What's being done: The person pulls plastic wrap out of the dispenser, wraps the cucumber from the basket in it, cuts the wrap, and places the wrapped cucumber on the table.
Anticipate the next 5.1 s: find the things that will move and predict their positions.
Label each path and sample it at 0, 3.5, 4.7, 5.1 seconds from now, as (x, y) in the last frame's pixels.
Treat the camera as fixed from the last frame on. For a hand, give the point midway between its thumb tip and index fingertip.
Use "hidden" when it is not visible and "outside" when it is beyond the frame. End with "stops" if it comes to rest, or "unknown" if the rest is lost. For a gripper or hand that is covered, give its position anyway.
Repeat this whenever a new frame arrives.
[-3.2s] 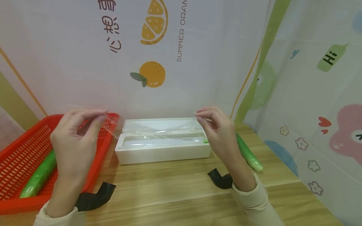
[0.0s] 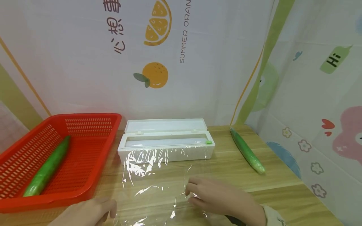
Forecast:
green cucumber: (49, 166) hidden (167, 178) (162, 188)
right hand: (185, 199) (103, 187) (185, 179) (184, 189)

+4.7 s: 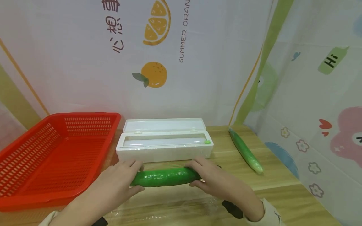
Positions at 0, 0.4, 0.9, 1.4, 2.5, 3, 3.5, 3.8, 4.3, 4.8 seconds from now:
green cucumber: (165, 177) (161, 188) (161, 188) (162, 192) (163, 194) (166, 193) (167, 193) (166, 192) stops
clear plastic wrap sheet: (164, 192) (164, 192) (164, 192) (164, 192) (164, 192) (161, 177) (163, 174) (163, 172) (166, 171) (167, 171)
left hand: (141, 184) (132, 196) (132, 194) (131, 199) (132, 199) (143, 207) (147, 217) (144, 203) (146, 192) (144, 188)
right hand: (183, 178) (182, 189) (185, 186) (186, 189) (184, 203) (187, 216) (183, 199) (182, 193) (189, 192) (196, 180)

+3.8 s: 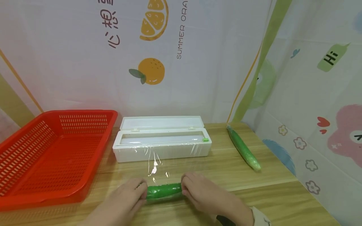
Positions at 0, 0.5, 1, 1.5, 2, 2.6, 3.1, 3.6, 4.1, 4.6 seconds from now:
left hand: (142, 202) (143, 191) (142, 187) (144, 184) (143, 184) (144, 184) (144, 184) (135, 173) (143, 192) (139, 196)
right hand: (180, 192) (187, 191) (194, 179) (191, 177) (200, 166) (192, 192) (185, 185) (186, 182) (190, 183) (189, 185)

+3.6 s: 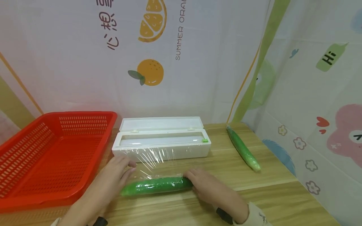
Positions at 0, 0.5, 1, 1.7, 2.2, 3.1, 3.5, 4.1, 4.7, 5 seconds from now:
green cucumber: (161, 185) (163, 187) (161, 191) (161, 185) (160, 183) (160, 175) (160, 170) (160, 168) stops
left hand: (134, 174) (142, 193) (138, 197) (136, 191) (133, 188) (131, 178) (127, 173) (127, 171) stops
right hand: (185, 183) (189, 184) (188, 186) (186, 184) (186, 179) (185, 175) (185, 169) (184, 163) (184, 161) (186, 161)

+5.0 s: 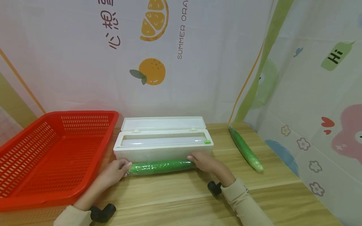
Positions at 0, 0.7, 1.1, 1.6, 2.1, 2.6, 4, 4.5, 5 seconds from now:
clear plastic wrap sheet: (162, 164) (163, 163) (166, 164) (166, 165) (167, 166) stops
left hand: (127, 169) (129, 164) (152, 170) (158, 168) (159, 169) (180, 159) (204, 147) (197, 144) (186, 146)
right hand: (187, 161) (187, 162) (187, 162) (194, 159) (204, 140) (202, 142) stops

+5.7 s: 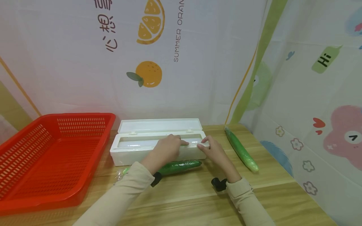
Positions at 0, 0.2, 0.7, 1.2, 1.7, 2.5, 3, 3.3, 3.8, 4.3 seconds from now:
clear plastic wrap sheet: (168, 165) (168, 165) (168, 165) (168, 165) (168, 165) (168, 165) (168, 165) (168, 165) (168, 165) (158, 164)
small green slide cutter: hidden hidden hidden hidden (162, 146) (132, 147) (115, 148) stops
left hand: (179, 147) (175, 147) (163, 147) (160, 147) (157, 147) (130, 149) (112, 151) (112, 151) (135, 164) (144, 170)
right hand: (198, 145) (198, 145) (198, 144) (198, 144) (198, 144) (198, 144) (198, 144) (198, 144) (197, 144) (181, 161)

